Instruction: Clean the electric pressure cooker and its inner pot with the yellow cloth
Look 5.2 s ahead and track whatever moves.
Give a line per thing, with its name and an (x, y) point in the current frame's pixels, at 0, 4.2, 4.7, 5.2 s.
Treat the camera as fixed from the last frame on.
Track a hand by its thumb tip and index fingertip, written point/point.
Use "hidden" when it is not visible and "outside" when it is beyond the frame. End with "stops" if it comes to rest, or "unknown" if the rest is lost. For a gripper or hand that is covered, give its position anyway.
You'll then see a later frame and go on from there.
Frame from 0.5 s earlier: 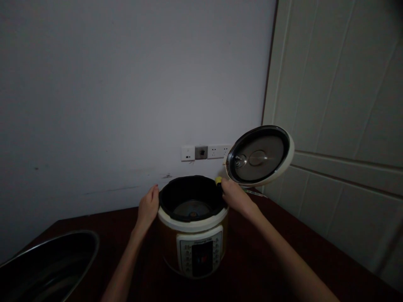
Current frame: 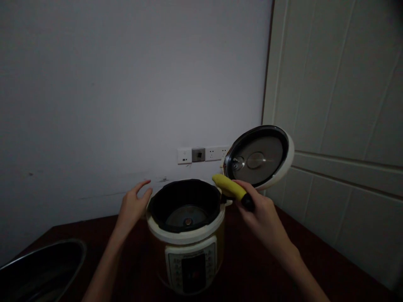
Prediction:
yellow cloth: (232, 190) (226, 196) (232, 202) (229, 194)
left hand: (154, 187)/(153, 181) (226, 198)/(221, 195) (231, 208)/(226, 203) (231, 201)/(230, 203)

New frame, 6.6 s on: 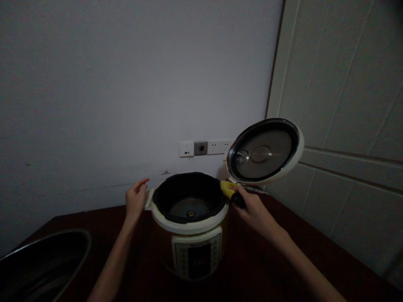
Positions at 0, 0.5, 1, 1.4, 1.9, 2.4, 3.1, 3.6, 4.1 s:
yellow cloth: (231, 192) (246, 202) (233, 218) (239, 220) (215, 235) (181, 237) (210, 232) (156, 209) (178, 230)
left hand: (145, 185)/(149, 181) (150, 188)/(154, 183) (152, 186)/(156, 185) (151, 188)/(156, 186) (151, 188)/(157, 186) (151, 188)/(157, 185) (151, 189)/(157, 186) stops
right hand: (235, 201)/(229, 192) (251, 215)/(240, 196) (239, 238)/(227, 214) (246, 236)/(236, 212) (219, 262)/(208, 236) (185, 260)/(171, 242) (235, 255)/(210, 235) (148, 228)/(146, 221) (182, 253)/(166, 244)

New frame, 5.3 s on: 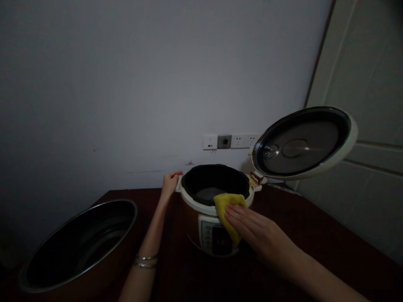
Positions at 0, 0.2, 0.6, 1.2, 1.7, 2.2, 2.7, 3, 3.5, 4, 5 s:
yellow cloth: (230, 212) (209, 205) (207, 205) (260, 193) (235, 181) (180, 171) (176, 186) (177, 171) (179, 182) (178, 181) (174, 185)
left hand: (178, 177)/(183, 173) (178, 176)/(183, 173) (178, 177)/(183, 173) (178, 176)/(183, 174) (178, 175)/(182, 172) (168, 184)/(164, 194) (166, 181)/(163, 191) (164, 180)/(161, 190) (170, 184)/(170, 192) (176, 198)/(178, 196) (173, 194)/(169, 201)
right hand: (242, 229)/(223, 217) (210, 218)/(199, 205) (212, 222)/(201, 211) (273, 209)/(258, 187) (247, 198)/(227, 174) (184, 173)/(179, 173) (184, 188)/(173, 192) (181, 172)/(178, 173) (185, 187)/(180, 187) (183, 186)/(179, 184) (181, 191)/(175, 192)

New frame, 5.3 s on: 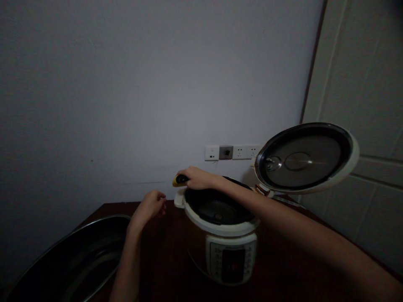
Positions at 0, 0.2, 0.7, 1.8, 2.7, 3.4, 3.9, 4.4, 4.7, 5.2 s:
yellow cloth: (180, 180) (178, 193) (180, 214) (199, 173) (229, 174) (247, 185) (249, 219) (243, 228) (267, 208) (245, 253)
left hand: (168, 200)/(169, 205) (164, 191)/(167, 191) (174, 189)/(177, 191) (181, 190)/(185, 187) (181, 189)/(185, 187) (181, 189)/(185, 187) (181, 188)/(184, 186) (178, 188)/(177, 182) (177, 183)/(177, 175) (224, 239)/(237, 230)
right hand: (186, 184)/(177, 184) (183, 194)/(179, 193) (193, 209)/(178, 213) (206, 176)/(202, 178) (234, 179)/(229, 178) (256, 195)/(249, 189) (258, 238)/(246, 213) (261, 260)/(235, 218) (282, 236)/(261, 204) (261, 279)/(236, 246)

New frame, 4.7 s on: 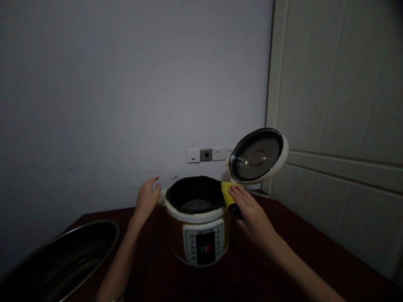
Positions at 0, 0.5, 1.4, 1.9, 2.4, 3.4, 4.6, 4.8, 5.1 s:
yellow cloth: (231, 197) (209, 231) (162, 202) (172, 221) (215, 222) (233, 207) (205, 250) (209, 268) (204, 237)
left hand: (158, 184)/(159, 178) (193, 221)/(203, 214) (161, 216)/(170, 201) (173, 236)/(182, 215) (220, 248)/(230, 222) (178, 202)/(180, 200) (186, 214)/(189, 204) (187, 216)/(191, 209) (184, 217)/(190, 208)
right hand: (242, 217)/(226, 194) (222, 250)/(201, 226) (243, 257)/(232, 245) (241, 267)/(229, 257) (251, 251)/(240, 229) (237, 216)/(234, 199) (215, 261)/(199, 256) (219, 280)/(202, 277) (213, 250)/(198, 245)

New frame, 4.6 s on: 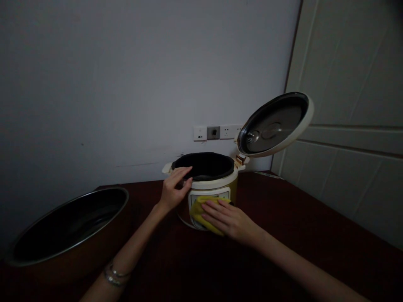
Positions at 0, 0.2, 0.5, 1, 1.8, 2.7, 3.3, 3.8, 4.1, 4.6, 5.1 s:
yellow cloth: (208, 213) (212, 230) (208, 201) (207, 228) (208, 226) (208, 218) (198, 201) (202, 216) (198, 198) (199, 197) (222, 199)
right hand: (218, 223)/(202, 217) (222, 240)/(205, 236) (217, 213)/(202, 207) (212, 242)/(198, 236) (214, 239)/(203, 233) (211, 236)/(201, 225) (201, 219)/(192, 212) (207, 227)/(195, 222) (207, 212)/(194, 205) (201, 212)/(191, 206) (231, 215)/(220, 209)

